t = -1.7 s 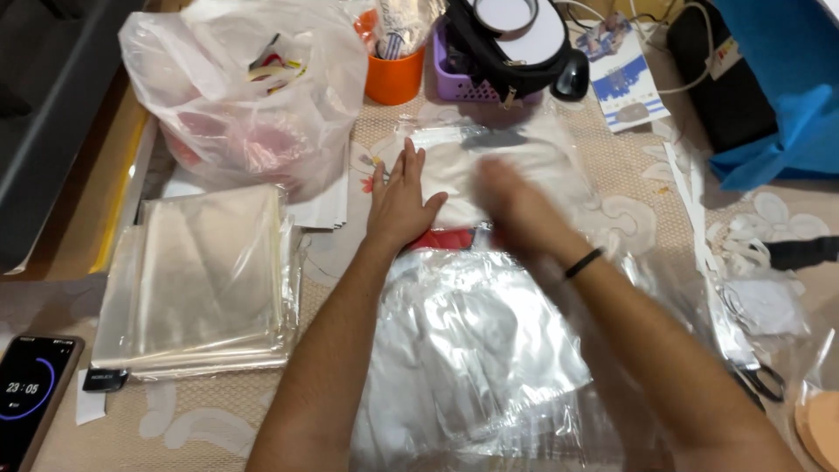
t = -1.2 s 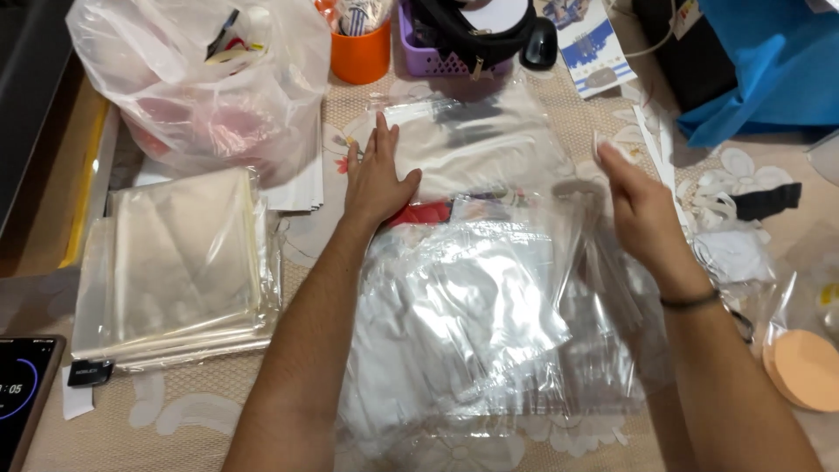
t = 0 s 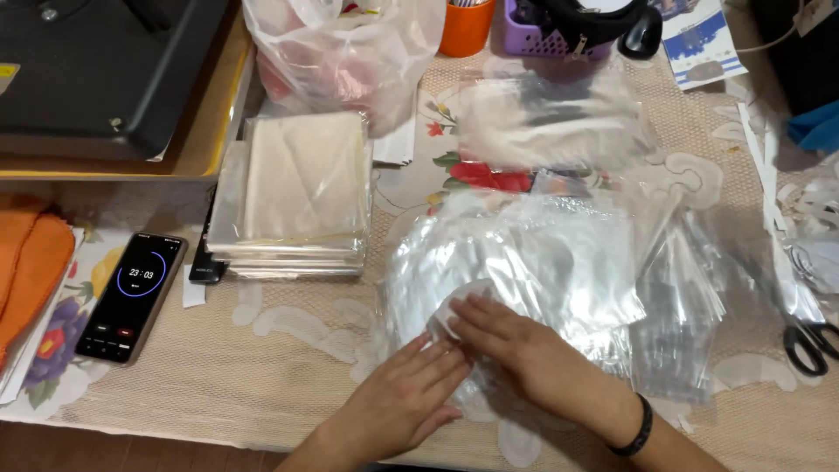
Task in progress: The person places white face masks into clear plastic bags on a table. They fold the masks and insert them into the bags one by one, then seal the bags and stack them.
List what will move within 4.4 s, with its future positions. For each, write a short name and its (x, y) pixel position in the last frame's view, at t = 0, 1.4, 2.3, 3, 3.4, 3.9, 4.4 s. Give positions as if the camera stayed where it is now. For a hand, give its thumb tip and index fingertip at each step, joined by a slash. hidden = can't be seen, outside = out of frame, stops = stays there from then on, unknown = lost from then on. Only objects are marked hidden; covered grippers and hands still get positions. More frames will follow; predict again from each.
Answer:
white wiping tissue: (461, 308) (474, 342) (454, 272) (689, 221) (688, 229) (683, 222) (675, 224)
left hand: (459, 408)/(467, 362) (446, 335)/(442, 273) (453, 353)/(433, 277) (427, 384)/(454, 351) (416, 344)/(453, 329) (418, 361)/(456, 343) (427, 354)/(449, 344)
right hand: (491, 358)/(449, 321) (510, 392)/(461, 356) (469, 312)/(440, 274) (705, 240)/(698, 210) (709, 249)/(703, 220) (702, 247)/(691, 222) (698, 246)/(689, 222)

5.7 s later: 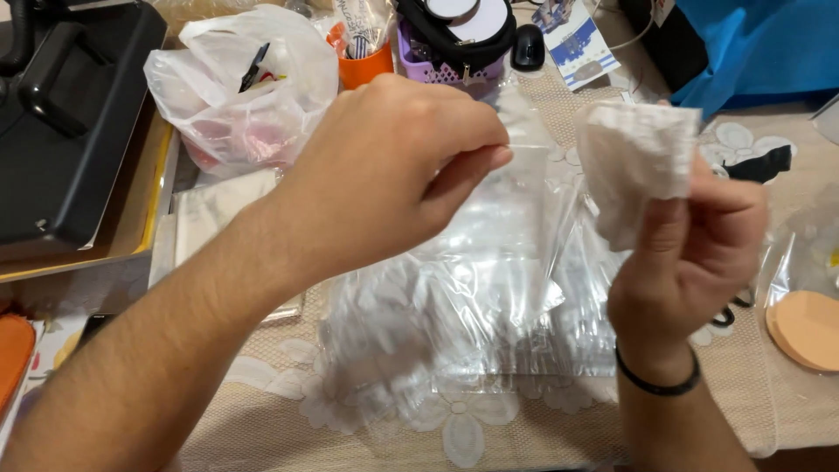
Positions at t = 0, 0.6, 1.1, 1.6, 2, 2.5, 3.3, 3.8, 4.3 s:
white wiping tissue: (636, 168) (593, 203) (614, 190) (555, 238) (575, 191) (578, 239) (622, 247) (388, 133) (516, 94)
clear plastic bag: (478, 249) (479, 256) (499, 263) (496, 278) (471, 268) (422, 220) (468, 143) (461, 143) (461, 143)
left hand: (498, 146)/(447, 175) (492, 153)/(458, 180) (518, 162)/(481, 194) (531, 208)/(518, 225) (521, 212)/(492, 214) (429, 120)/(417, 113) (396, 123)/(385, 118) (420, 168)/(407, 141) (420, 162)/(403, 137)
right hand: (675, 191)/(679, 194) (648, 179)/(627, 185) (641, 247)/(648, 241) (558, 229)/(579, 171) (529, 257)/(523, 248) (596, 257)/(587, 228) (641, 255)/(649, 234) (401, 144)/(387, 127) (522, 97)/(508, 87)

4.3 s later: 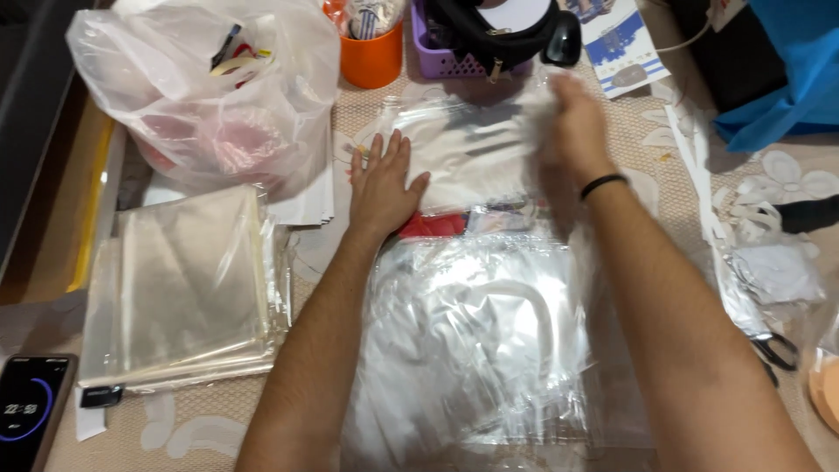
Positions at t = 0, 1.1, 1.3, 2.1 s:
white wiping tissue: (545, 98) (528, 327) (417, 381) (417, 318)
left hand: (427, 173)/(407, 139) (432, 400)/(413, 327) (404, 447)/(389, 381) (410, 443)/(375, 364)
right hand: (553, 104)/(536, 89) (548, 380)/(528, 330) (425, 449)/(396, 400) (437, 347)/(413, 308)

